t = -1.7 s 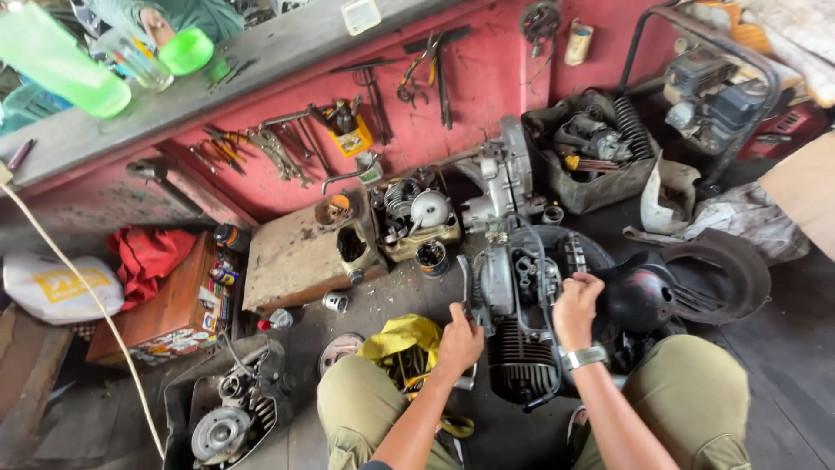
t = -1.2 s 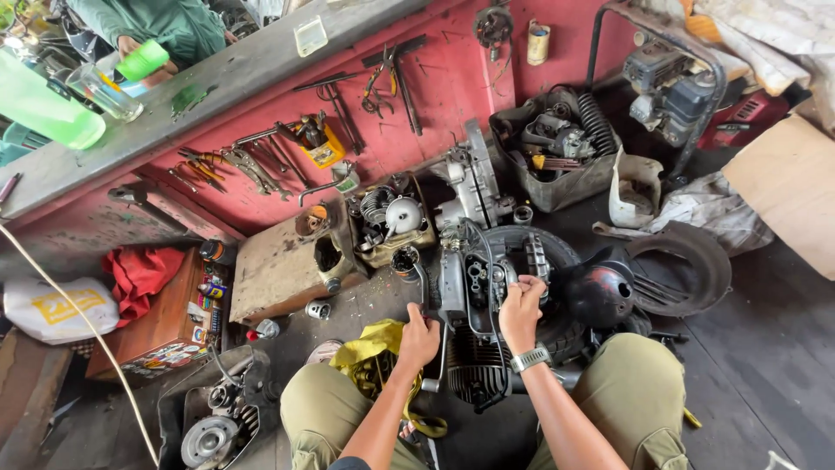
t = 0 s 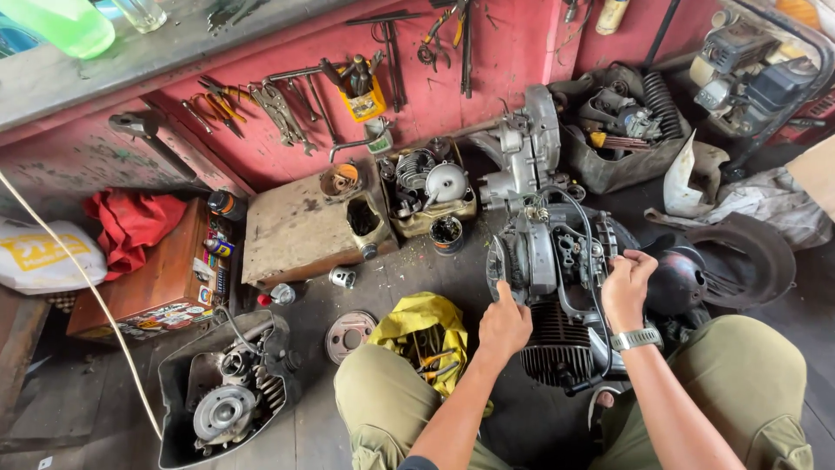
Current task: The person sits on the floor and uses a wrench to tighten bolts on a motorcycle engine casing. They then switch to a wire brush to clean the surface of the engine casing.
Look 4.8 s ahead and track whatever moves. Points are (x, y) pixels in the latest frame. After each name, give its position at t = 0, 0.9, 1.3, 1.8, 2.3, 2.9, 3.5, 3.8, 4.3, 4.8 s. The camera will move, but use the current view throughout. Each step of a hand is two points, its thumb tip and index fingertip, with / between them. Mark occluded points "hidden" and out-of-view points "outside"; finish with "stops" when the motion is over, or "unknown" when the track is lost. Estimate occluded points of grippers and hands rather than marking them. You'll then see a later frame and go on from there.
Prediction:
wire brush: (502, 268) (511, 245) (509, 247) (514, 252) (507, 249) (509, 250) (510, 250) (506, 254) (504, 263) (512, 251)
left hand: (518, 309)/(504, 291) (522, 292)/(513, 279) (520, 292)/(510, 280) (531, 300)/(519, 287) (514, 291)/(505, 276) (519, 296)/(510, 281) stops
right hand: (621, 258)/(626, 254) (640, 242)/(646, 238) (642, 249)/(648, 245) stops

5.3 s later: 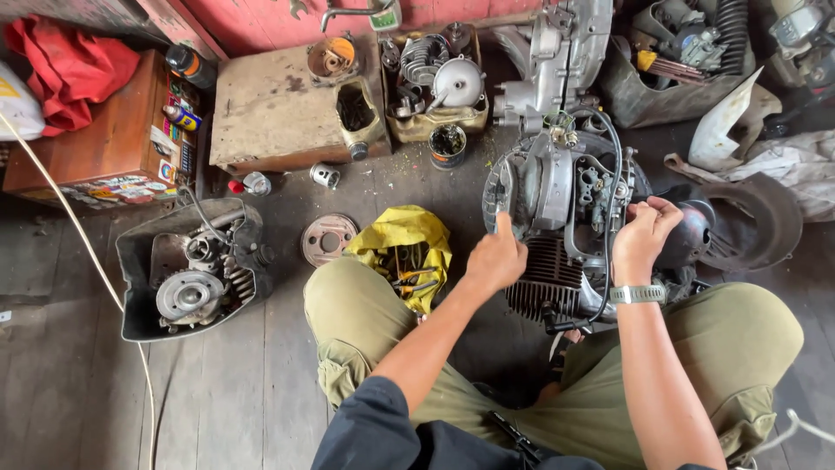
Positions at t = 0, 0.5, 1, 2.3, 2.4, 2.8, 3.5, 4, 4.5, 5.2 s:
wire brush: (506, 195) (515, 197) (510, 197) (514, 189) (509, 179) (505, 169) (522, 173) (521, 177) (513, 182) (499, 217)
left hand: (514, 245)/(501, 227) (519, 249)/(508, 230) (517, 247)/(504, 230) (514, 233)/(503, 206) (517, 221)/(502, 195) (509, 202)/(497, 190) (519, 211)/(509, 195) (512, 218)/(504, 200) (514, 213)/(505, 201) (501, 268)/(493, 246)

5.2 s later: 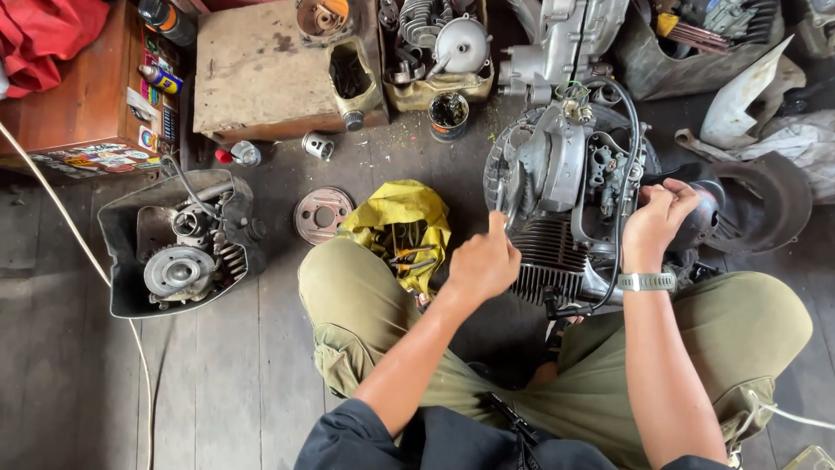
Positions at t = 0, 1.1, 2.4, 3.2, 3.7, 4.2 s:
wire brush: (504, 192) (534, 186) (539, 140) (541, 178) (548, 178) (545, 172)
left hand: (504, 246)/(496, 223) (516, 245)/(517, 214) (517, 194)/(523, 177) (522, 236)/(523, 206) (527, 235)/(530, 200) (533, 233)/(527, 196)

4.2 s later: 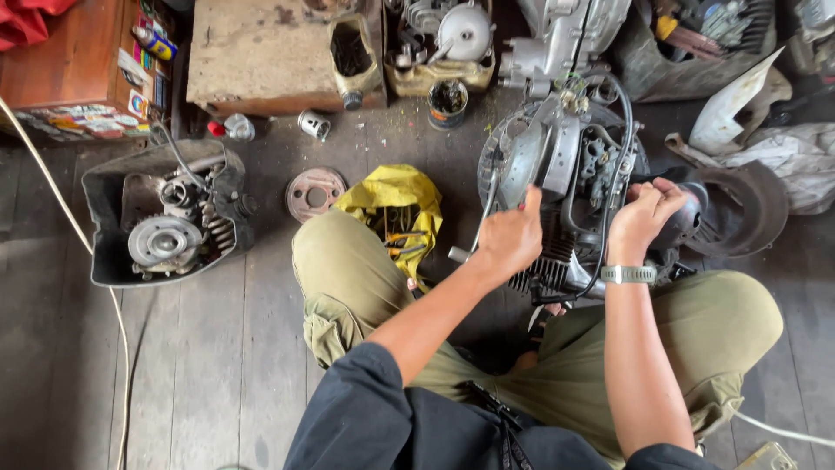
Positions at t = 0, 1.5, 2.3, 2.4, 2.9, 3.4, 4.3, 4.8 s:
wire brush: (543, 163) (505, 153) (543, 145) (543, 146) (538, 121) (497, 173) (527, 191) (529, 173)
left hand: (526, 222)/(523, 186) (492, 202)/(490, 172) (524, 199)/(525, 165) (523, 206)/(522, 169) (522, 168)/(525, 148) (489, 223)/(483, 187) (495, 249)/(508, 215) (497, 231)/(512, 193)

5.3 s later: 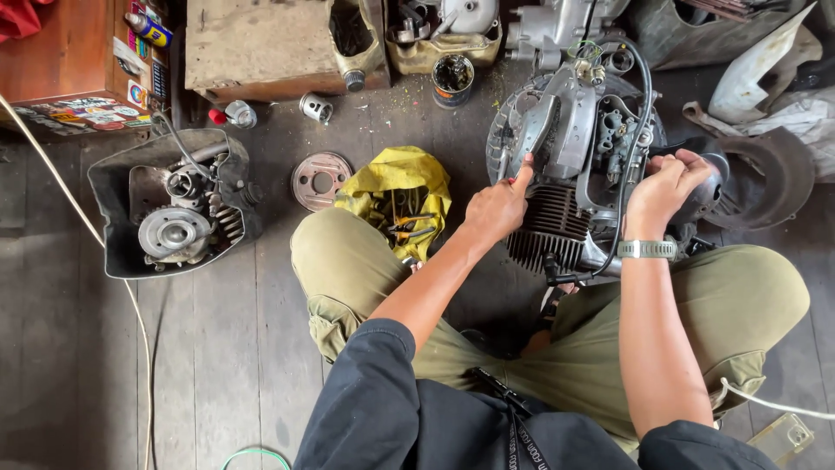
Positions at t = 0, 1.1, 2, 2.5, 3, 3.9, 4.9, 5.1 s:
wire brush: (543, 134) (526, 144) (484, 134) (518, 151) (519, 143) (531, 131) (530, 130) (524, 129)
left hand: (518, 197)/(527, 157) (515, 203)/(513, 169) (485, 179)/(472, 166) (503, 187)/(493, 185) (507, 175)/(502, 188) (510, 185)/(517, 150) stops

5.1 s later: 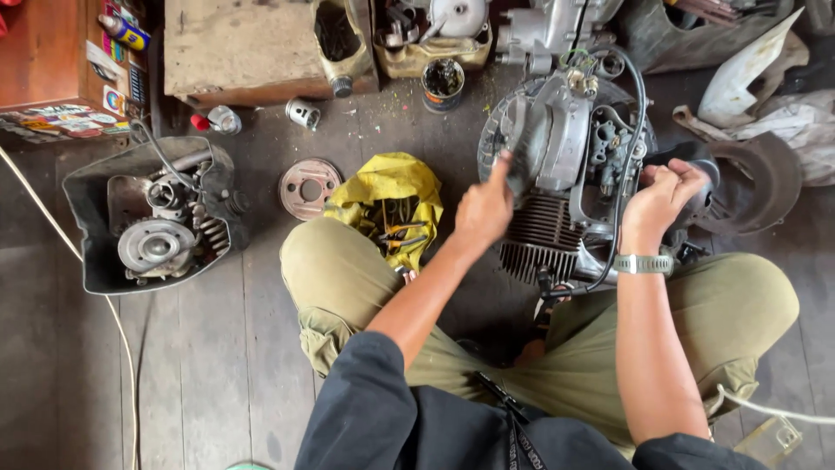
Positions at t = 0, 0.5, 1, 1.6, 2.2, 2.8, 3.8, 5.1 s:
wire brush: (514, 134) (518, 153) (520, 141) (522, 149) (521, 138) (527, 123) (520, 132) (516, 154)
left hand: (504, 185)/(504, 153) (508, 206)/(507, 172) (507, 200)/(507, 159) (509, 205)/(508, 169) (509, 196)/(507, 158) (512, 180)/(514, 140) (509, 192)/(509, 152) (506, 208)/(508, 173)

